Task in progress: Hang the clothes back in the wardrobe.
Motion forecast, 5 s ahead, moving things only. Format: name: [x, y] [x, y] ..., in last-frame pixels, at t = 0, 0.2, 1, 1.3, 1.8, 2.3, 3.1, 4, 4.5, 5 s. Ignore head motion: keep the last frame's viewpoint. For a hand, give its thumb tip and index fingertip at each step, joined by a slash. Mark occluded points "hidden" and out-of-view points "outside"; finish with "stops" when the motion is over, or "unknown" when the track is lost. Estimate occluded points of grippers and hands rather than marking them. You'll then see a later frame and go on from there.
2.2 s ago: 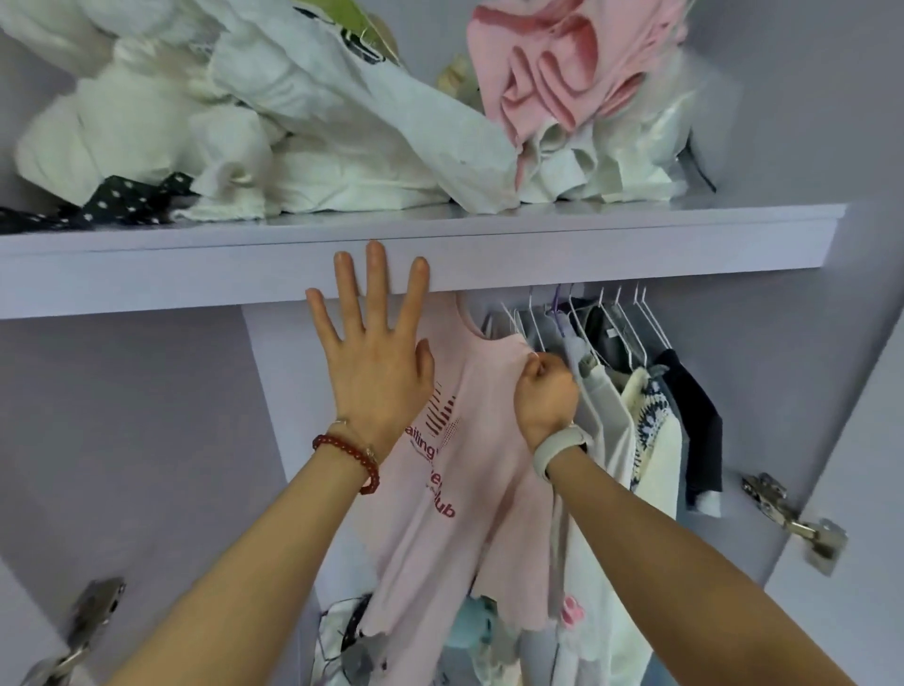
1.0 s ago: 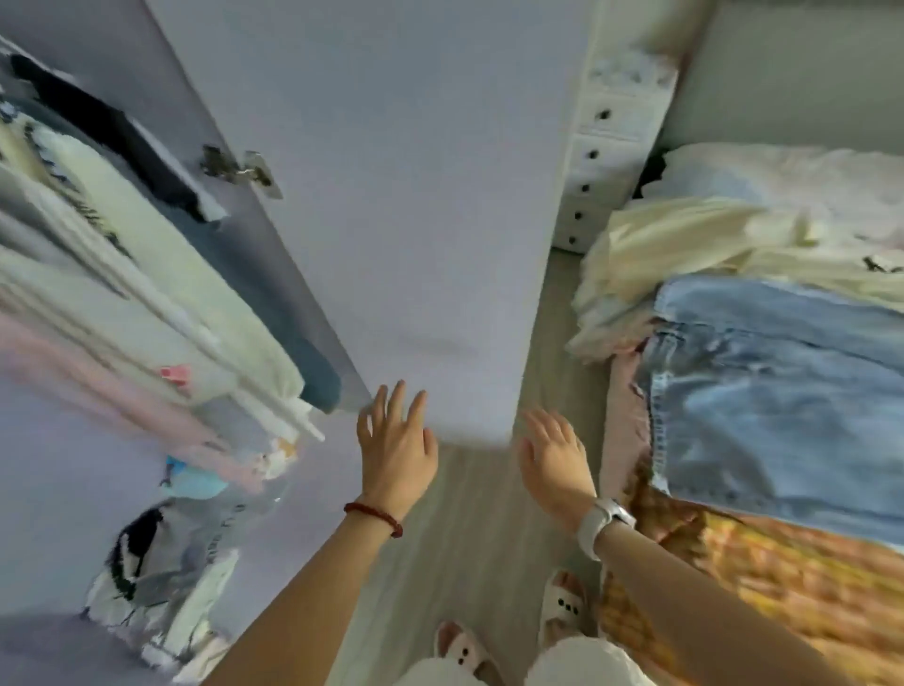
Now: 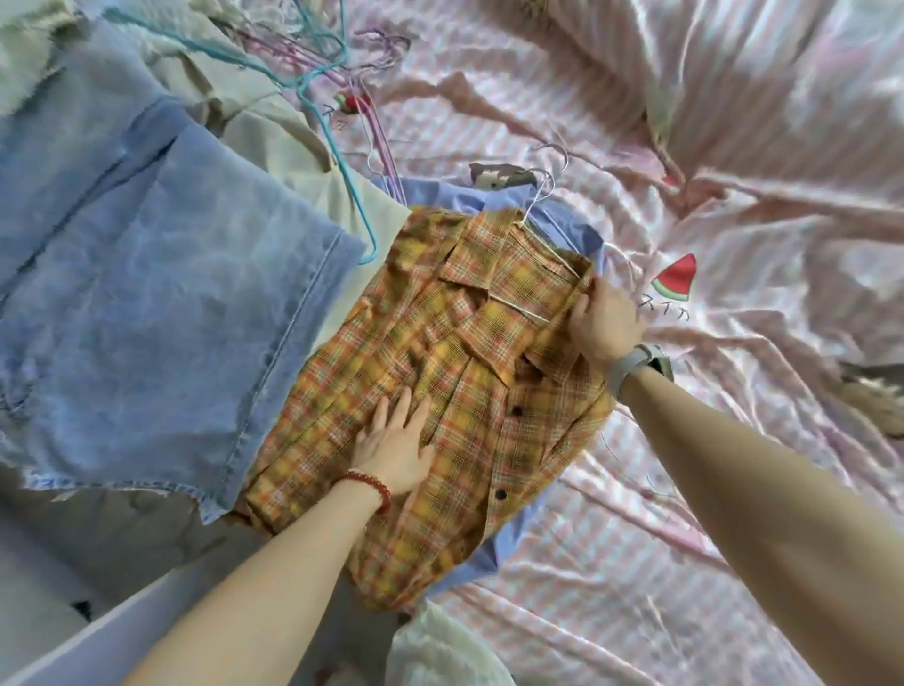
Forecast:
orange plaid shirt on hanger: [445, 396] [442, 406] [434, 483] [386, 496] outside outside outside outside outside outside
left hand: [432, 441]/[428, 393] [427, 406]/[422, 375] [423, 427]/[408, 438] [218, 526]/[221, 525] outside unknown
right hand: [588, 298]/[603, 253] [584, 294]/[587, 310] [580, 406]/[578, 408] [425, 443]/[434, 421] outside unknown

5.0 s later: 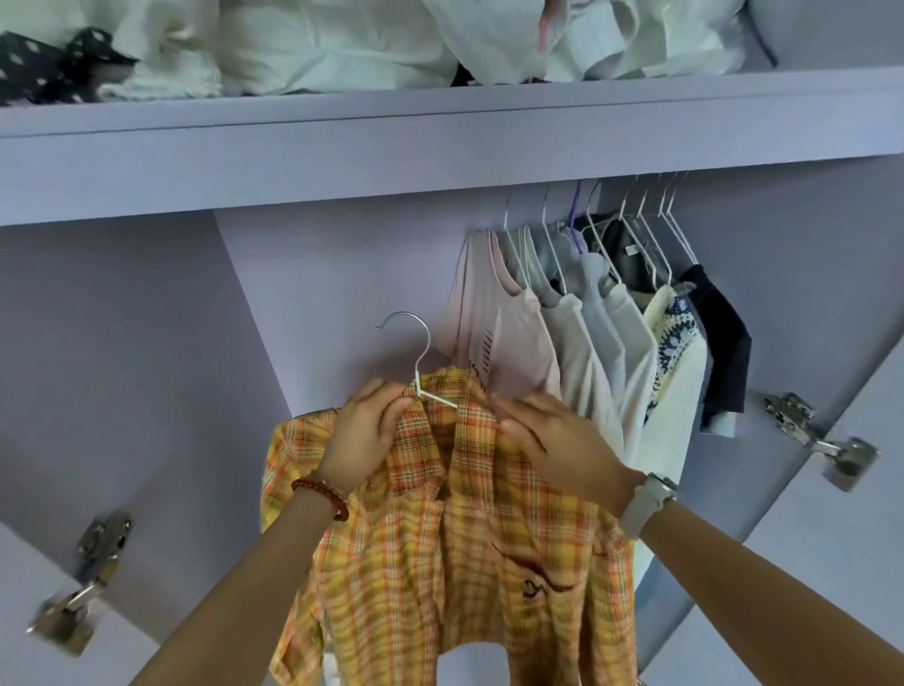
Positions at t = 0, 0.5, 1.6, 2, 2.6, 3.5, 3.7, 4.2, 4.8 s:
orange plaid shirt on hanger: [459, 537] [443, 522] [481, 427] [476, 369] stops
left hand: [410, 393]/[408, 396] [346, 379]/[337, 349] [402, 267]/[393, 171] [495, 521]/[492, 467] outside unknown
right hand: [498, 422]/[487, 391] [508, 393]/[512, 405] [506, 331]/[504, 305] [617, 554]/[613, 515] unknown

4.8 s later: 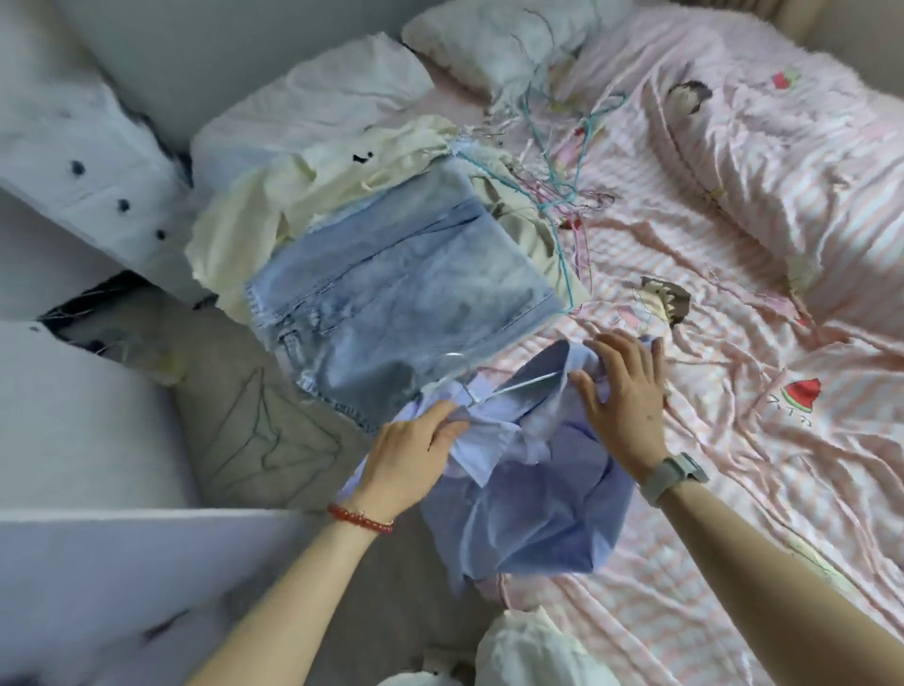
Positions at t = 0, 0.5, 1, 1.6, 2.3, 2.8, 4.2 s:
light blue collared shirt on hanger: [516, 474] outside hidden hidden hidden hidden hidden
left hand: [458, 413]/[460, 407] outside unknown
right hand: [574, 360]/[588, 343] [86, 615]/[121, 593] outside unknown

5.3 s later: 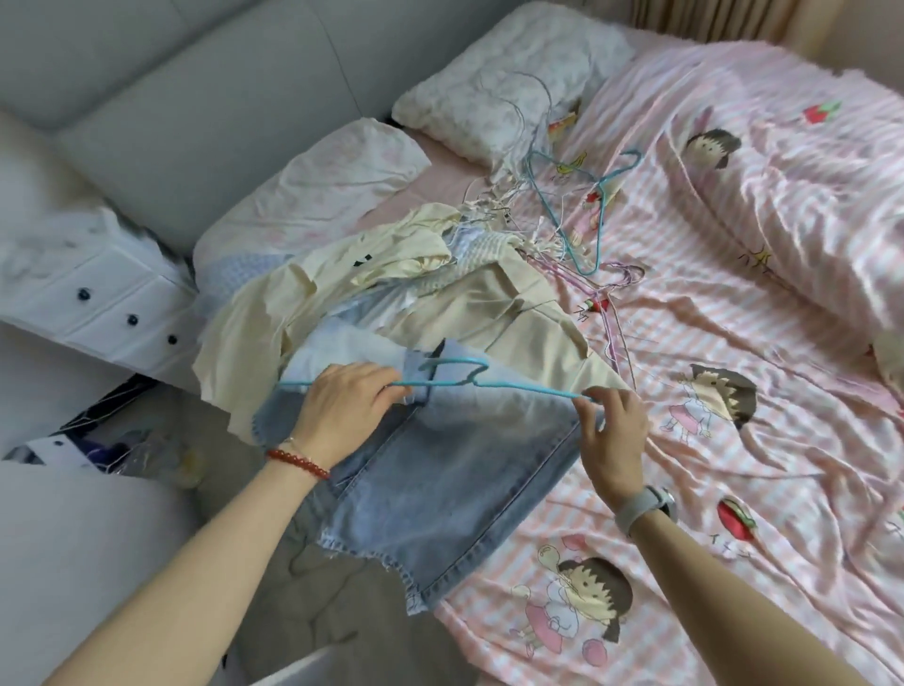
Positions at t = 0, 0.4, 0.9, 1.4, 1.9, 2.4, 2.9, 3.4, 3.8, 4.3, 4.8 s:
blue jeans on teal hanger: [431, 453] outside hidden hidden hidden hidden hidden hidden hidden hidden hidden
beige trousers on hanger: [501, 318] [501, 318] [501, 318] [501, 318] [501, 318] [501, 318] [501, 318] [501, 318] [501, 318] [501, 318] [448, 392]
left hand: [407, 384]/[394, 397] [262, 679]/outside outside unknown
right hand: [578, 394]/[579, 400] [432, 438]/[444, 421] outside unknown

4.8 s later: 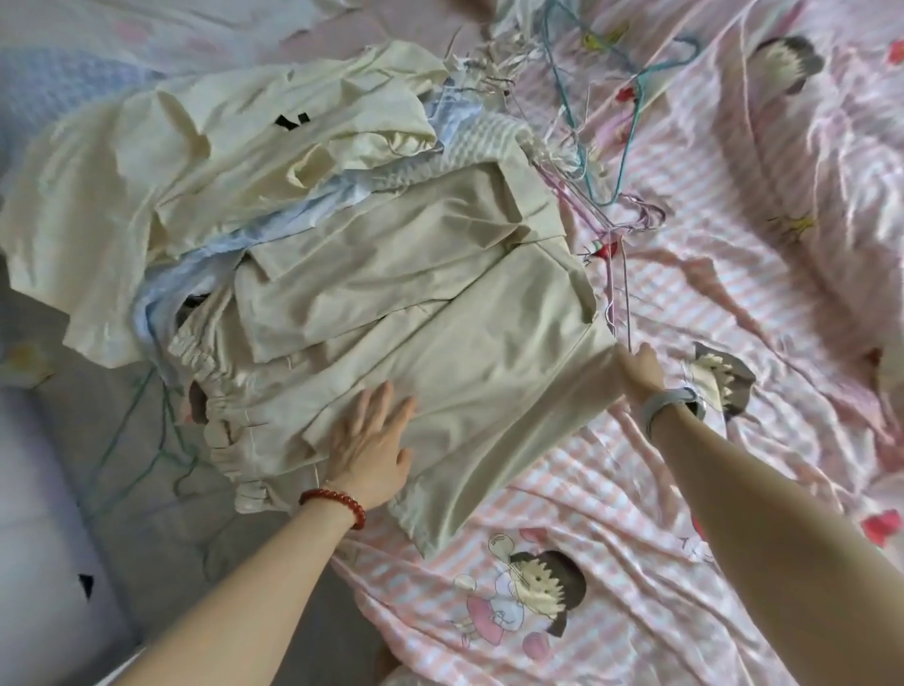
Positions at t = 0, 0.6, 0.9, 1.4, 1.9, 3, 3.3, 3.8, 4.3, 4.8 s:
beige trousers on hanger: [410, 347] [440, 364] [445, 399] [411, 452] outside hidden hidden hidden hidden hidden
left hand: [407, 437]/[411, 386] [412, 318]/[410, 284] [499, 144]/[525, 43] [390, 474]/[357, 447] outside unknown
right hand: [618, 347]/[632, 351] [643, 347]/[661, 404] [674, 387]/[716, 460] [662, 436]/[647, 423] outside unknown

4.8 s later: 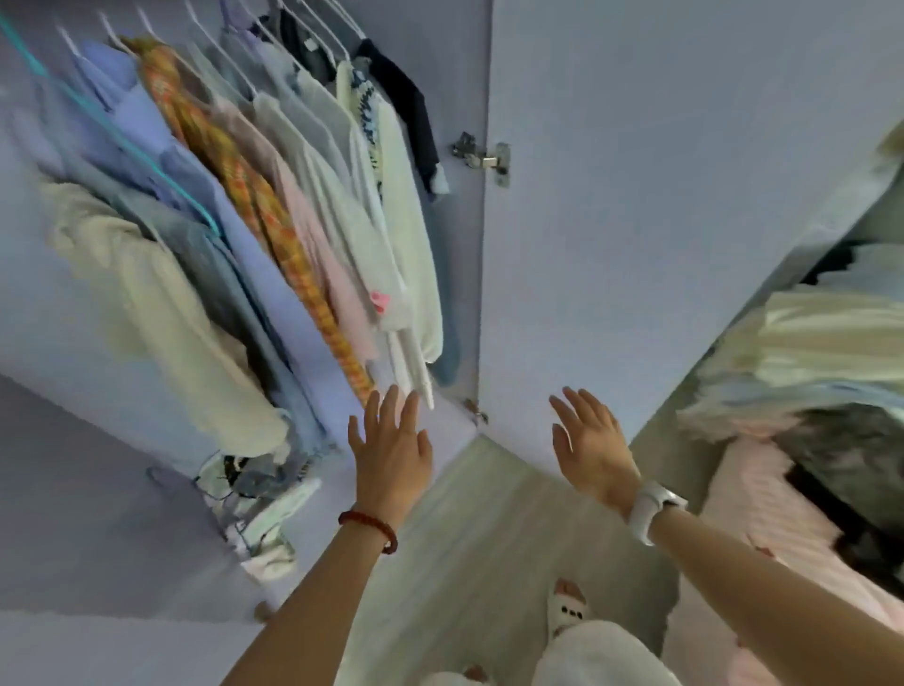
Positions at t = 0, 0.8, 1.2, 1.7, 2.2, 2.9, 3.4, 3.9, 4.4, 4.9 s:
camouflage trousers on hanger: [847, 467] [847, 467] outside outside outside outside outside [892, 569] [641, 513] [574, 420]
left hand: [419, 428]/[412, 389] outside outside outside outside outside outside outside [769, 338]/[809, 348] [487, 336]/[491, 334]
right hand: [552, 428]/[551, 414] outside outside outside outside outside outside outside [881, 428]/[891, 419] [735, 291]/[748, 339]

